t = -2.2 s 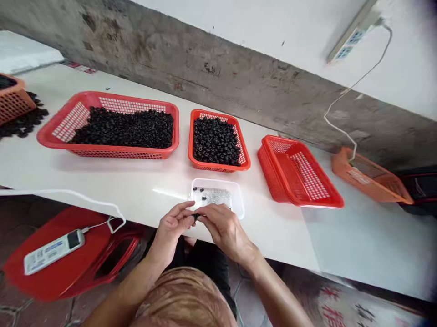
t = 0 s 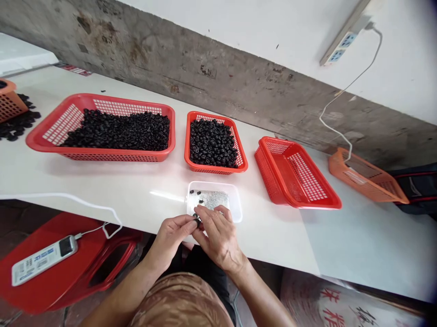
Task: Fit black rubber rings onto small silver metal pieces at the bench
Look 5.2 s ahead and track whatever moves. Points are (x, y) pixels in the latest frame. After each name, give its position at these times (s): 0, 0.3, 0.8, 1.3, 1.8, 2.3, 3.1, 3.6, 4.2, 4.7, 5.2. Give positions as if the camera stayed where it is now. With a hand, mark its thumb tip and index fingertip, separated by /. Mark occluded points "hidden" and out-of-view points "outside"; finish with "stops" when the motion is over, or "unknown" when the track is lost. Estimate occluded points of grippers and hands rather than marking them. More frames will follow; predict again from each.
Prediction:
black rubber ring: (197, 220) (197, 223) (192, 227) (191, 228) (190, 223) (191, 225) (194, 231) (194, 231) (193, 230) stops
left hand: (197, 221)/(203, 223) (197, 223)/(204, 224) (191, 229)/(194, 230) (190, 228)/(193, 228) (190, 222)/(193, 222) (191, 225)/(197, 226) (193, 229)/(196, 233) (195, 230)/(196, 235) (194, 231)/(197, 231) (193, 228)/(194, 229) (194, 228)/(199, 230)
right hand: (196, 224)/(193, 208) (194, 227)/(192, 210) (195, 230)/(188, 225) (186, 236)/(189, 215) (187, 224)/(187, 214) (186, 228)/(188, 216) (192, 234)/(189, 220) (189, 236)/(187, 220) (198, 229)/(189, 227) (185, 236)/(189, 216) (186, 232)/(190, 219)

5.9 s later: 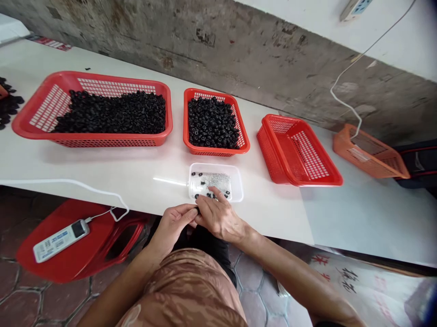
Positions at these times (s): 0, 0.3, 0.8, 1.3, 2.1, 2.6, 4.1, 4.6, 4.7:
black rubber ring: (197, 209) (201, 215) (201, 214) (201, 216) (204, 215) (204, 218) (219, 218) hidden hidden
left hand: (198, 209)/(204, 212) (201, 211)/(203, 220) (202, 213)/(201, 224) (202, 213)/(207, 218) (202, 215)/(208, 217) (203, 216)/(207, 222) (175, 188)/(178, 186) (173, 184)/(176, 184) (174, 184)/(176, 184)
right hand: (193, 213)/(195, 207) (197, 219)/(196, 207) (198, 217)/(195, 204) (197, 220)/(193, 206) (201, 217)/(196, 203) (198, 223)/(196, 204) (214, 223)/(209, 213) (245, 148)/(240, 147) (248, 157)/(244, 155)

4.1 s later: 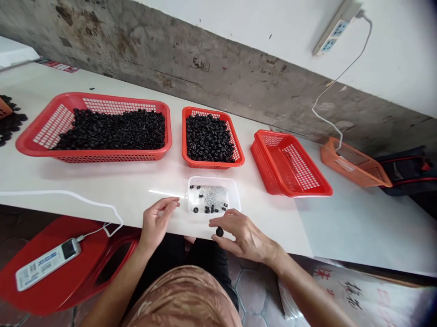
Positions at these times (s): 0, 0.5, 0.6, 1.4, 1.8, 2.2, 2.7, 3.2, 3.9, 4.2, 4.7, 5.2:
clear plastic tray of silver pieces: (213, 196) (213, 196) (213, 196) (213, 196) (213, 196) (217, 197) (215, 200) (225, 205) (213, 197) stops
left hand: (175, 203)/(178, 200) (173, 198)/(175, 198) (174, 198)/(176, 198) (176, 197)/(178, 198) (190, 210)/(182, 187) (203, 231)/(191, 179) (204, 225)/(190, 179) (212, 230)/(212, 187) (199, 216)/(191, 183) (197, 214)/(193, 185) (198, 212)/(188, 180) (196, 211)/(184, 181)
right hand: (214, 237)/(209, 227) (242, 163)/(236, 161) (244, 170)/(240, 169) (243, 169)/(240, 177) (242, 172)/(245, 187) (236, 173)/(243, 187) (234, 174)/(236, 186) (237, 172)/(236, 185) (237, 172)/(237, 184) (237, 174)/(237, 185) (243, 172)/(241, 183) (242, 173)/(242, 184)

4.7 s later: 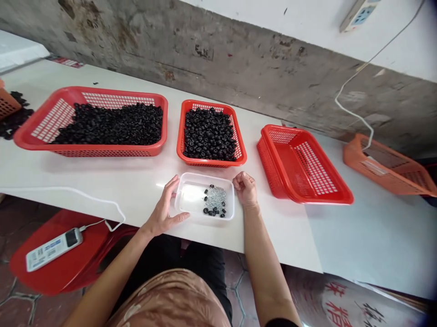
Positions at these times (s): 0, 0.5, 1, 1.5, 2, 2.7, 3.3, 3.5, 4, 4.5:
handful of black rubber rings: hidden hidden hidden hidden hidden hidden (90, 146) (87, 143) (164, 141) (196, 191)
left hand: (189, 213)/(179, 179) (185, 213)/(174, 179) (153, 117)/(153, 113) (99, 122)/(85, 117) (103, 125)/(89, 126) (99, 132)/(85, 132) (113, 132)/(103, 138) (102, 139)/(97, 142) (178, 145)/(172, 149) (203, 198)/(204, 193)

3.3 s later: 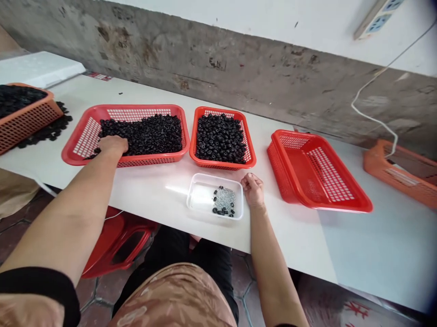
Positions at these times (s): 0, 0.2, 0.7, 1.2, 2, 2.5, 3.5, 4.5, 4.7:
handful of black rubber rings: (114, 147) (112, 145) (178, 143) (206, 190) (202, 190) (202, 190) (202, 190) hidden hidden
left hand: (134, 135)/(125, 140) (125, 141)/(120, 144) (191, 147)/(186, 151) (213, 196)/(213, 192) (124, 137)/(110, 129) (133, 139)/(124, 138) unknown

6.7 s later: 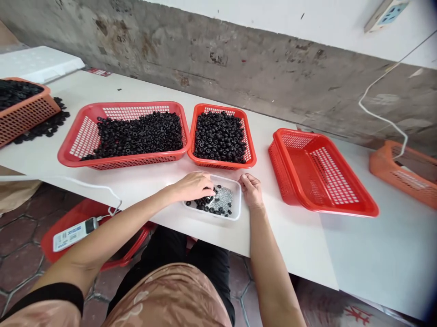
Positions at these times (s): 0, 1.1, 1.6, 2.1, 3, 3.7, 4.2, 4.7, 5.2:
handful of black rubber rings: hidden hidden (154, 122) (149, 120) (144, 124) (143, 120) (186, 154) (207, 187) (209, 191)
left hand: (214, 192)/(212, 195) (174, 132)/(168, 127) (161, 119)/(161, 120) (157, 112)/(154, 117) (140, 112)/(143, 117) (147, 108)/(146, 117) (195, 145)/(192, 157) (215, 185)/(211, 187) (209, 189)/(209, 187)

